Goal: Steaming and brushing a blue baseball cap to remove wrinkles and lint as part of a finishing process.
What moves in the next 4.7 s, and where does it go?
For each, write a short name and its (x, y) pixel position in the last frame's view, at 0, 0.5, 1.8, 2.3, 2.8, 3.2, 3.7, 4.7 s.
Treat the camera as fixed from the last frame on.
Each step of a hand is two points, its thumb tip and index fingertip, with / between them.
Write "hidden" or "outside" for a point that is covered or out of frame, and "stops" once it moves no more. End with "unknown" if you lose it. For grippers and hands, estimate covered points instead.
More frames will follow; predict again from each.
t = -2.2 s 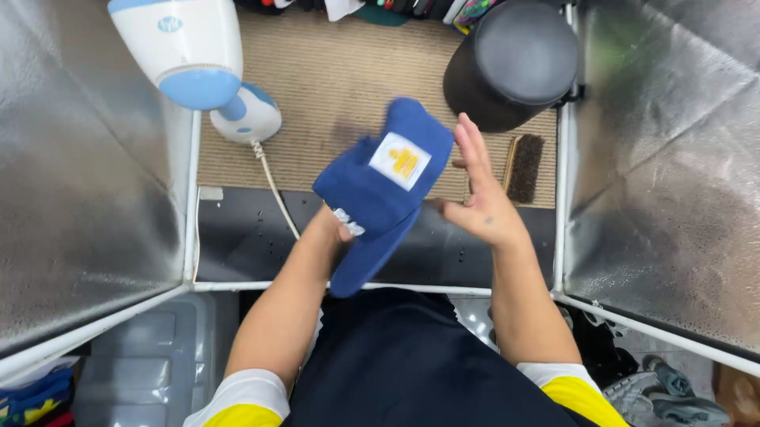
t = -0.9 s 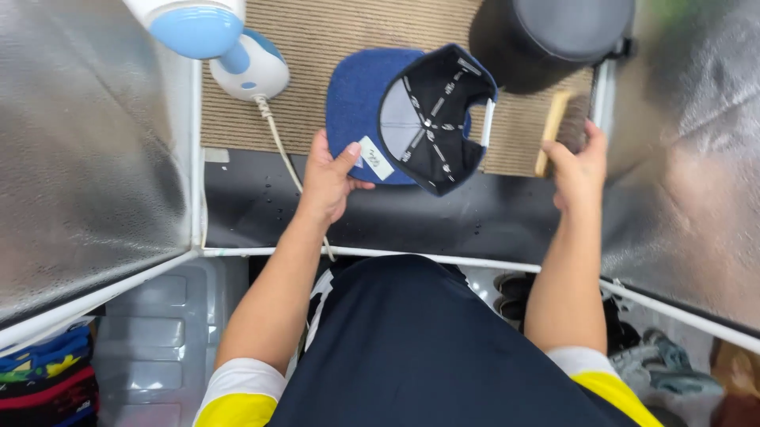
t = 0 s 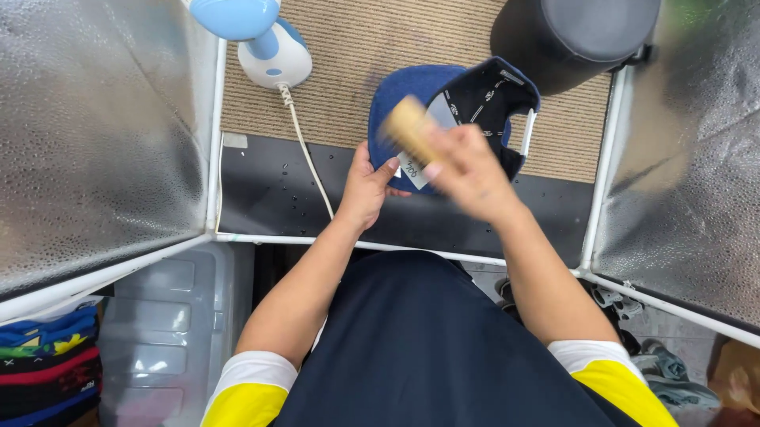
blue baseball cap: (456, 113) (455, 103) (465, 112) (452, 101) (434, 124) (441, 117) (450, 95) (435, 100)
wooden bristle brush: (420, 138) (400, 106) (346, 118) (396, 94) (447, 10) outside (404, 101) (387, 139)
left hand: (395, 161)/(385, 146) (402, 165)/(390, 144) (407, 167)/(399, 148) (398, 154)/(387, 141) (400, 159)/(390, 148) (402, 155)/(391, 143) (389, 153)/(383, 145) (385, 150)/(373, 136)
right hand: (430, 169)/(427, 137) (415, 147)/(405, 106) (371, 136)/(357, 86) (415, 117)/(415, 78) (447, 31)/(447, 25) (403, 39)/(409, 2) (415, 138)/(408, 115) (397, 137)/(396, 119)

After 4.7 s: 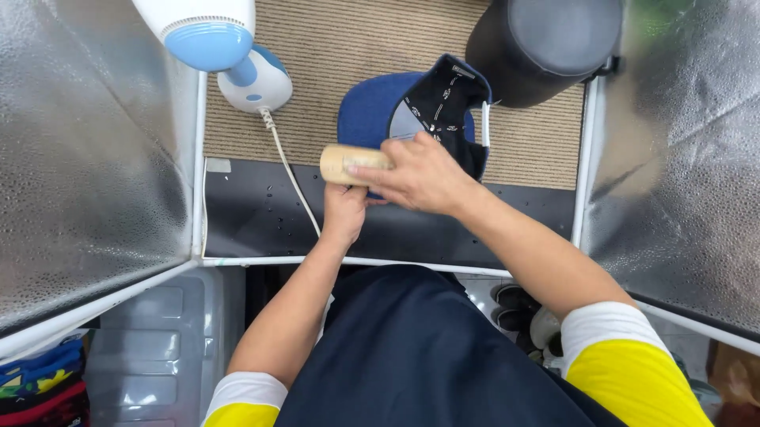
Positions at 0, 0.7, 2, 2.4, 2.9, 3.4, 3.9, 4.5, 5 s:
blue baseball cap: (416, 117) (395, 130) (411, 100) (418, 102) (394, 97) (432, 112) (425, 113) (433, 120) (422, 130)
wooden bristle brush: (362, 166) (402, 60) (501, 131) (426, 168) (522, 145) (396, 151) (402, 163) (412, 150) (430, 136)
left hand: (370, 168)/(357, 154) (370, 175)/(357, 162) (376, 154)/(378, 148) (383, 159)/(387, 153) (363, 157)/(366, 147) (377, 171)/(378, 155) (372, 172)/(374, 162) stops
right hand: (379, 156)/(377, 139) (404, 102)/(405, 77) (471, 162)/(484, 135) (432, 196)/(434, 172) (493, 165)/(510, 140) (408, 150)/(408, 128) (409, 167)/(411, 146) (412, 155)/(413, 136) (422, 151)/(427, 132)

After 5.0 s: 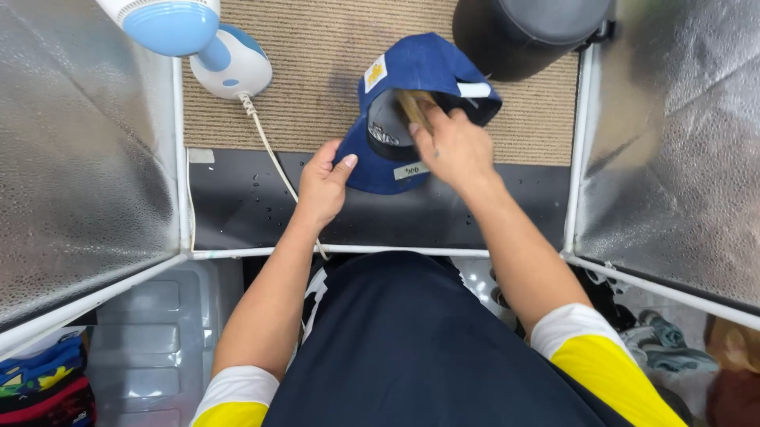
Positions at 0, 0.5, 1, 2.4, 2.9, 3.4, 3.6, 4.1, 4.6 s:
blue baseball cap: (410, 113) (393, 109) (386, 89) (390, 97) (388, 95) (388, 108) (386, 98) (395, 82) (400, 89)
wooden bristle brush: (418, 119) (431, 120) (386, 128) (395, 138) (398, 142) (439, 105) (406, 127) (391, 142) (380, 126)
left hand: (357, 157)/(361, 146) (343, 116)/(325, 95) (347, 136)/(339, 137) (342, 148)/(333, 148) (337, 148)/(327, 151) (340, 149)/(329, 143) (336, 141)/(324, 140) (364, 53)/(375, 17) (375, 58)/(379, 35)
right hand: (410, 135)/(416, 114) (429, 136)/(436, 110) (392, 133)/(396, 107) (403, 149)/(407, 116) (400, 170)/(401, 138) (420, 120)/(433, 88) (403, 145)/(410, 111) (403, 164)/(390, 130) (393, 158)/(375, 121)

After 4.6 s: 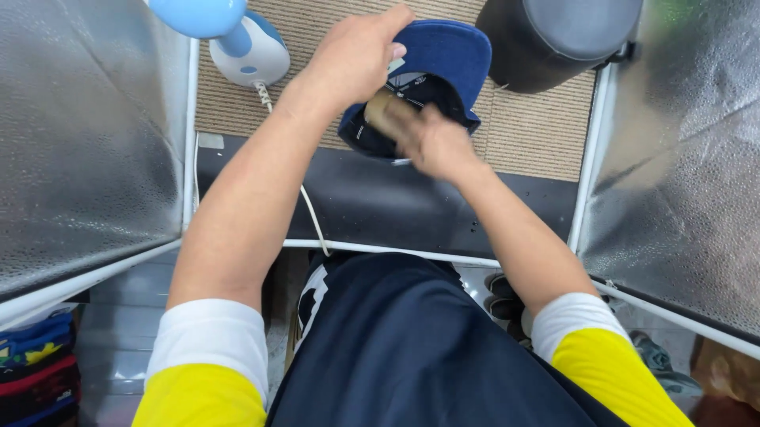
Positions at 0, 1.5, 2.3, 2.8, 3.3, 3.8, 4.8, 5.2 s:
blue baseball cap: (419, 83) (422, 89) (446, 61) (444, 74) (437, 78) (435, 78) (438, 72) (431, 74)
wooden bristle brush: (393, 120) (392, 170) (406, 125) (438, 111) (398, 161) (383, 151) (408, 122) (431, 94)
left hand: (396, 49)/(402, 26) (414, 31)/(433, 3) (441, 30)/(430, 38) (444, 35)/(433, 35) (437, 37)/(434, 35) (435, 43)/(423, 53) (434, 40)/(422, 47) (426, 50)/(421, 48)
right hand: (404, 153)/(389, 115) (401, 171)/(393, 144) (405, 155)/(407, 117) (426, 146)/(430, 108) (408, 167)/(401, 130) (392, 158)/(387, 127) (411, 142)/(412, 111) (416, 133)/(423, 90)

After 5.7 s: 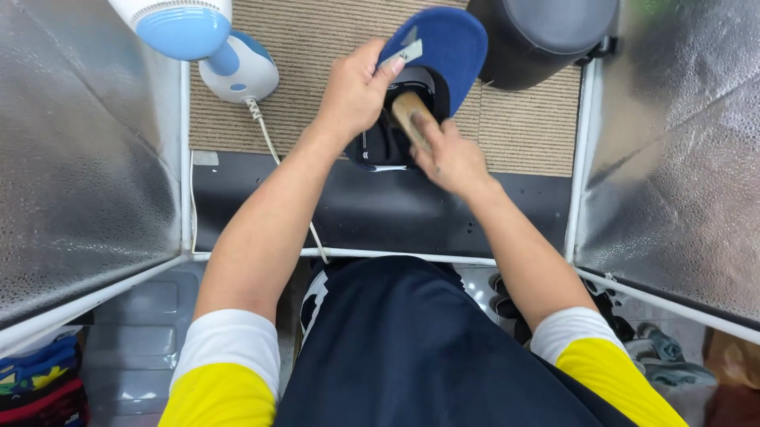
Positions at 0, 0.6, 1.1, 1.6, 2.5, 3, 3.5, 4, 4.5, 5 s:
blue baseball cap: (419, 83) (409, 96) (410, 81) (375, 69) (380, 113) (386, 110) (385, 122) (384, 99) (395, 109) (391, 88)
wooden bristle brush: (416, 123) (394, 164) (407, 177) (426, 149) (385, 140) (416, 122) (447, 128) (409, 96) (407, 131) (448, 132)
left hand: (399, 63)/(395, 58) (376, 66)/(381, 44) (373, 57)/(375, 48) (329, 61)/(325, 52) (350, 174)/(344, 170) (347, 173)/(342, 169) (357, 179)/(344, 166) (341, 152)/(330, 138) (350, 163)/(350, 154) (340, 146)/(341, 135)
right hand: (412, 150)/(417, 114) (405, 170)/(386, 135) (419, 192)/(403, 157) (442, 178)/(429, 141) (393, 159)/(397, 136) (413, 160)/(412, 130) (443, 146)/(454, 117) (415, 103)/(410, 82) (406, 141)/(414, 117) (444, 149)/(457, 112)

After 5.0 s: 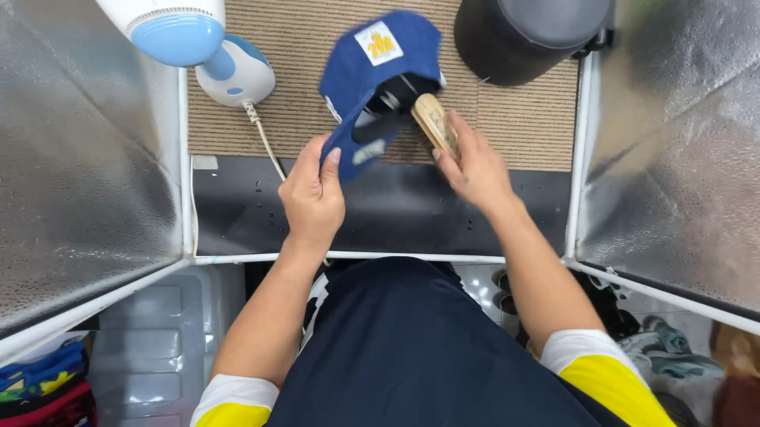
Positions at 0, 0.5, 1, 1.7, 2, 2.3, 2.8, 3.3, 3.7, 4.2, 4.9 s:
blue baseball cap: (378, 89) (388, 103) (368, 101) (371, 117) (388, 112) (377, 135) (361, 118) (390, 123) (391, 133) (409, 122) (391, 114)
wooden bristle brush: (437, 130) (447, 143) (474, 124) (379, 79) (416, 22) (449, 41) (501, 127) (529, 127) stops
left hand: (329, 150)/(330, 138) (408, 195)/(407, 172) (334, 158)/(322, 141) (347, 170)/(335, 145) (343, 174)/(334, 150) (326, 184)/(315, 161) (319, 183)/(310, 164) (343, 185)/(338, 169) (339, 164)/(331, 131) (335, 101)/(331, 89) (337, 105)/(333, 95)
right hand: (435, 147)/(447, 110) (435, 141)/(423, 135) (474, 136)/(485, 120) (385, 124)/(384, 84) (409, 60)/(420, 9) (443, 63)/(455, 32) (513, 126)/(505, 138) (501, 106)/(489, 103) (453, 88)/(453, 83) (470, 76)/(470, 71) (459, 112)/(455, 68)

